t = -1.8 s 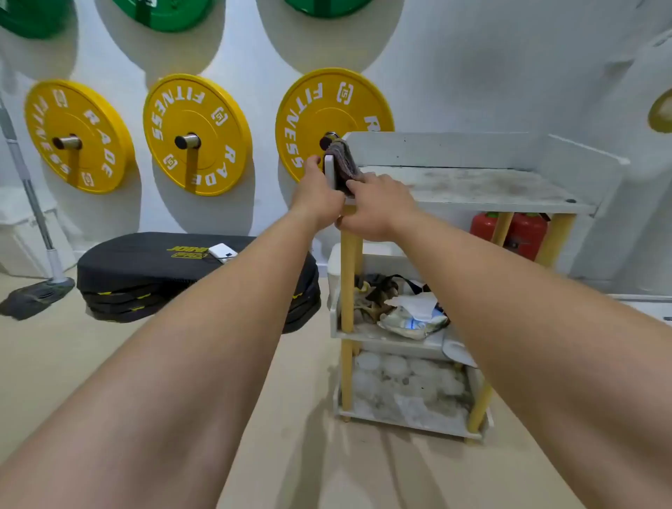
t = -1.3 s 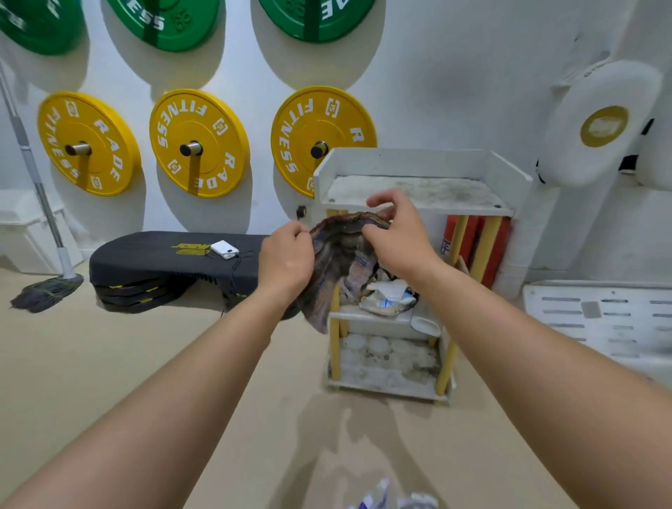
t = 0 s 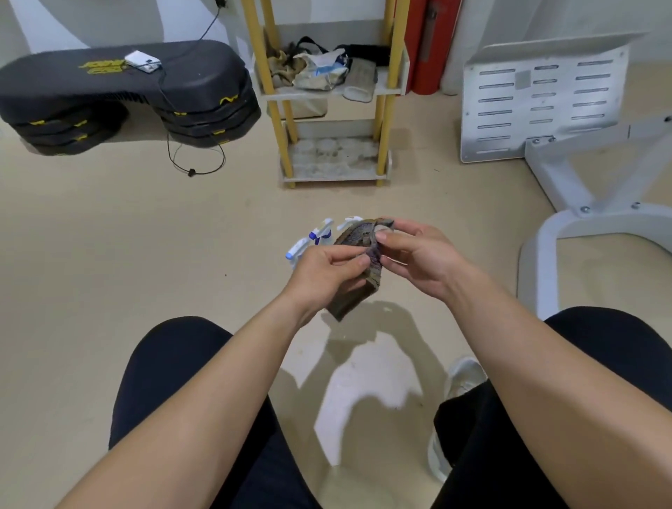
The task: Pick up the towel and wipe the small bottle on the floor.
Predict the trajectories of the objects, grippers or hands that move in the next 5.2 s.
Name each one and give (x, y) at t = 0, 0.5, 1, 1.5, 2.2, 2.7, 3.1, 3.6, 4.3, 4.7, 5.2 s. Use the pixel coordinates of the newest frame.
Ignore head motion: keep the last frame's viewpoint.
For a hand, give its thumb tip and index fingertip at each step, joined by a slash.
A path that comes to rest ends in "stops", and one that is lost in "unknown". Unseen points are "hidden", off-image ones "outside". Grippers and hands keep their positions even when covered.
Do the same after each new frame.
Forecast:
gray striped towel: (360, 268) (363, 292) (373, 335) (378, 319) (378, 313) (378, 283) (349, 265) (354, 269) (355, 181) (366, 181) (360, 185)
small white spray bottle: hidden hidden (349, 283) (349, 283) (350, 281) (349, 290) (349, 255) (364, 233) (342, 233) (350, 237) (345, 223)
left hand: (362, 262)/(369, 255) (340, 242)/(343, 261) (357, 303)/(365, 300) (346, 287)/(347, 286) (346, 277)/(344, 276) (341, 267)/(336, 264) (333, 217)/(330, 221) (340, 196)/(344, 198) (346, 192)/(329, 189) (353, 202)/(340, 190) (364, 228)/(343, 218)
right hand: (374, 238)/(374, 223) (376, 268)/(373, 277) (370, 326)/(366, 312) (381, 304)/(381, 300) (382, 303)/(382, 298) (385, 272)/(372, 272) (349, 231)/(342, 214) (355, 200)/(340, 205) (346, 193)/(338, 178) (352, 190)/(350, 181) (354, 189)/(345, 183)

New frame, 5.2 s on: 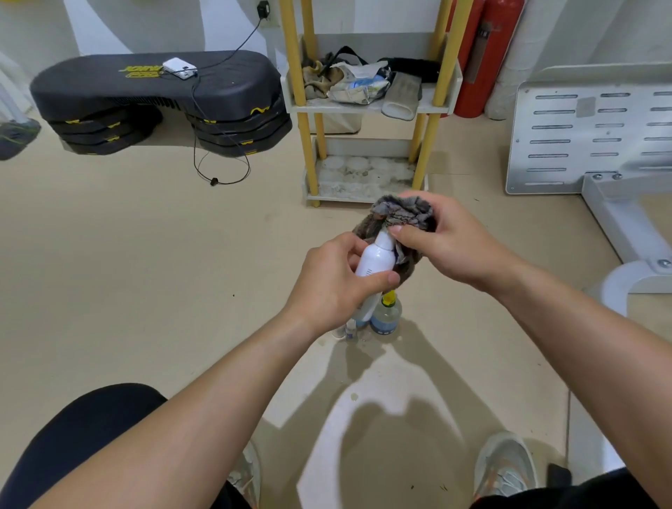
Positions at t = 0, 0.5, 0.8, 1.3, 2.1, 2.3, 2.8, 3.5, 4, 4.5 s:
gray striped towel: (399, 222) (422, 291) (414, 201) (419, 213) (407, 228) (405, 230) (383, 233) (398, 233) (400, 228) (393, 234)
small white spray bottle: (374, 268) (377, 266) (394, 284) (399, 282) (393, 263) (364, 231) (383, 243) (400, 243) stops
left hand: (398, 277)/(371, 261) (398, 278)/(375, 260) (403, 273)/(399, 264) (409, 272)/(397, 281) (410, 267)/(391, 259) (376, 230)/(368, 229) (371, 233)/(375, 225) (387, 233)/(393, 225) (392, 244)/(402, 239) (415, 267)/(395, 245)
right hand: (390, 226)/(378, 217) (394, 227)/(392, 234) (387, 206)/(380, 203) (427, 169)/(400, 197) (414, 186)/(396, 209) (426, 184)/(390, 192) (399, 215)/(364, 233) (410, 214)/(385, 228) (406, 212)/(390, 221) (409, 212)/(393, 217)

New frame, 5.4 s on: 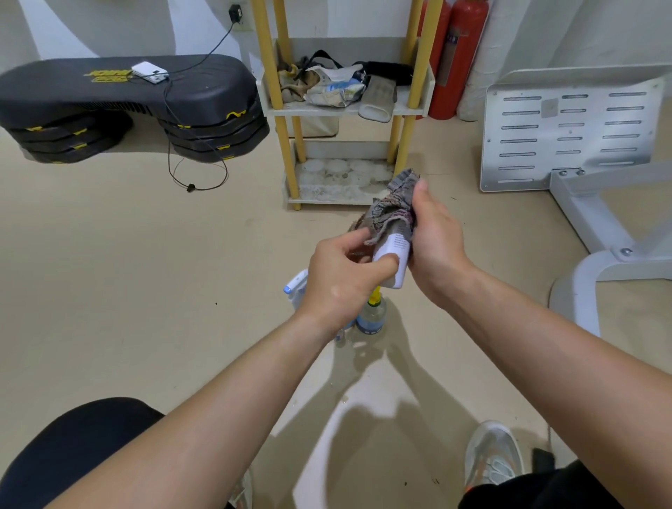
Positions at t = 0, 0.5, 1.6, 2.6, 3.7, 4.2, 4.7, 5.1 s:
gray striped towel: (393, 208) (373, 224) (373, 248) (351, 256) (380, 255) (397, 245) (387, 256) (392, 237)
small white spray bottle: (392, 254) (379, 227) (359, 208) (341, 212) (368, 229) (363, 248) (372, 249) (377, 239)
left hand: (392, 257)/(391, 240) (370, 245)/(380, 236) (353, 232)/(367, 221) (329, 214)/(356, 223) (375, 256)/(362, 218) (367, 228)/(378, 231) (389, 280)/(364, 245) (359, 237)/(373, 221)
right hand: (417, 178)/(394, 188) (393, 215)/(373, 211) (367, 244)/(377, 206) (351, 253)/(360, 206) (371, 223)/(361, 234) (392, 224)/(375, 221) (376, 236)/(375, 235) (386, 214)/(379, 215)

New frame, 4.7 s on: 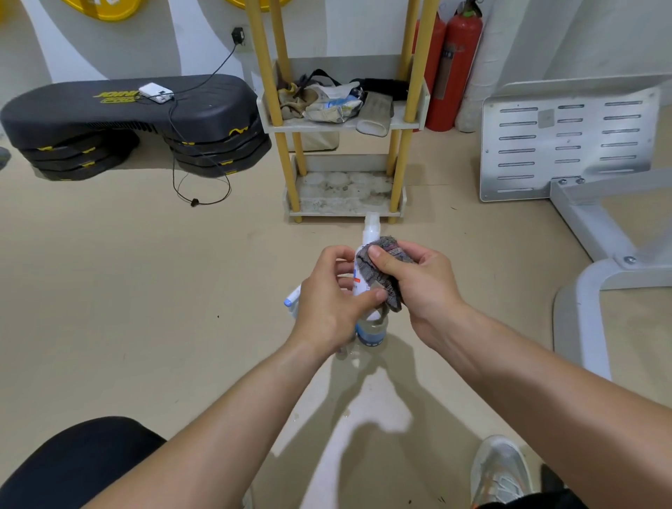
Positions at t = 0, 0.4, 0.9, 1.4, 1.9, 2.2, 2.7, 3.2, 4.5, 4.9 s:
gray striped towel: (382, 269) (387, 251) (371, 257) (353, 268) (357, 259) (340, 263) (350, 359) (312, 326) (297, 389) (271, 410)
small white spray bottle: (368, 262) (372, 253) (351, 259) (327, 240) (334, 235) (309, 232) (320, 257) (298, 269) (242, 347) (234, 367)
left hand: (385, 293)/(360, 258) (354, 251)/(368, 235) (363, 270)/(358, 249) (320, 245)/(334, 239) (333, 253)/(348, 236) (329, 223)/(337, 230) (307, 228)/(319, 224) (293, 255)/(288, 247) (227, 329)/(228, 325) (236, 358)/(232, 353)
right hand: (371, 250)/(370, 249) (381, 227)/(373, 228) (360, 238)/(352, 247) (351, 249)/(338, 247) (346, 245)/(350, 214) (329, 264)/(325, 225) (334, 254)/(310, 288) (324, 270)/(319, 288) (282, 342)/(286, 357) (259, 388)/(267, 399)

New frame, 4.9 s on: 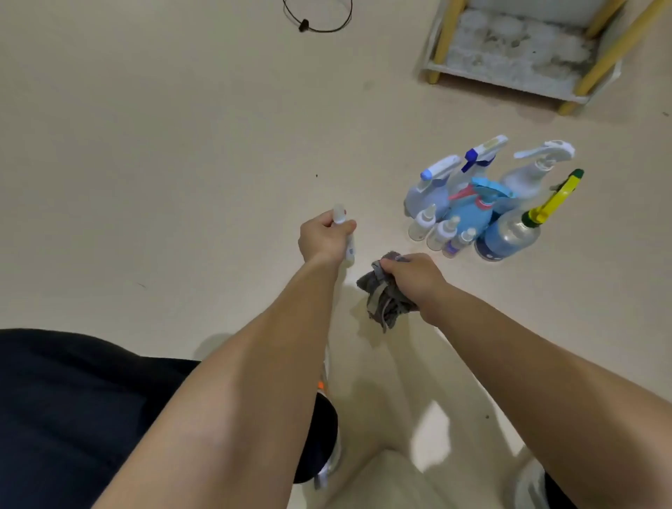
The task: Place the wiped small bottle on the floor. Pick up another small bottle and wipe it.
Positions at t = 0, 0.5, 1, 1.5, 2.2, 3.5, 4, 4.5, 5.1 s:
gray striped towel: (386, 291) (378, 293) (441, 292) (495, 314) (520, 287) outside outside outside outside
small white spray bottle: (344, 233) (327, 229) (334, 237) stops
small clear bottle with purple label: (459, 242) (459, 242) (459, 242) (459, 242) (477, 246) outside outside outside outside
left hand: (352, 223)/(351, 215) (336, 231)/(331, 220) (361, 273)/(344, 264) (475, 240)/(464, 223) (482, 238)/(473, 244) outside outside outside outside
right hand: (378, 264)/(383, 278) (376, 270)/(374, 278) (437, 264)/(437, 267) (498, 288)/(493, 294) (539, 250)/(526, 259) outside outside outside outside

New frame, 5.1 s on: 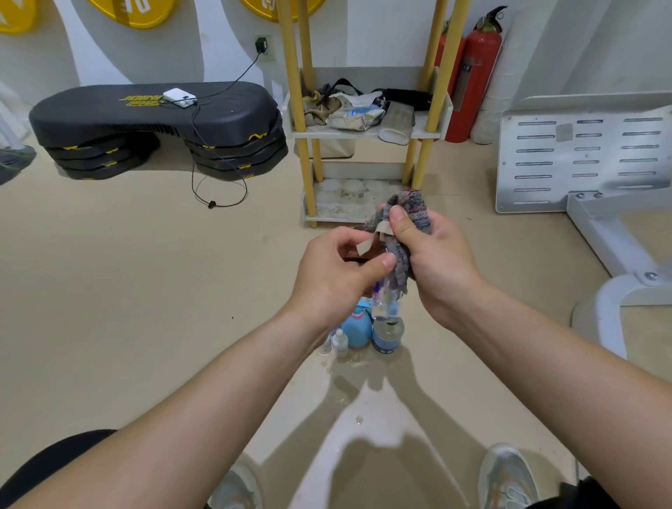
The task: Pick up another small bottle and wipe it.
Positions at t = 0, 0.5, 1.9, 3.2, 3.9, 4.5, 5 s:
gray striped towel: (401, 231) (392, 240) (364, 317) (376, 302) (372, 298) (392, 264) (415, 247)
small clear bottle with purple label: (384, 281) (373, 250) (331, 251) (333, 267) (354, 233) (376, 276) (387, 285)
left hand: (389, 258)/(380, 247) (363, 239)/(359, 226) (342, 251)/(338, 259) (351, 268)/(345, 278) (351, 245)/(352, 235) (386, 289)/(391, 226) (399, 290)/(404, 254)
right hand: (391, 211)/(380, 224) (385, 210)/(365, 219) (335, 283)/(345, 295) (354, 302)/(375, 289) (355, 252)/(343, 261) (403, 217)/(373, 244) (413, 204)/(412, 250)

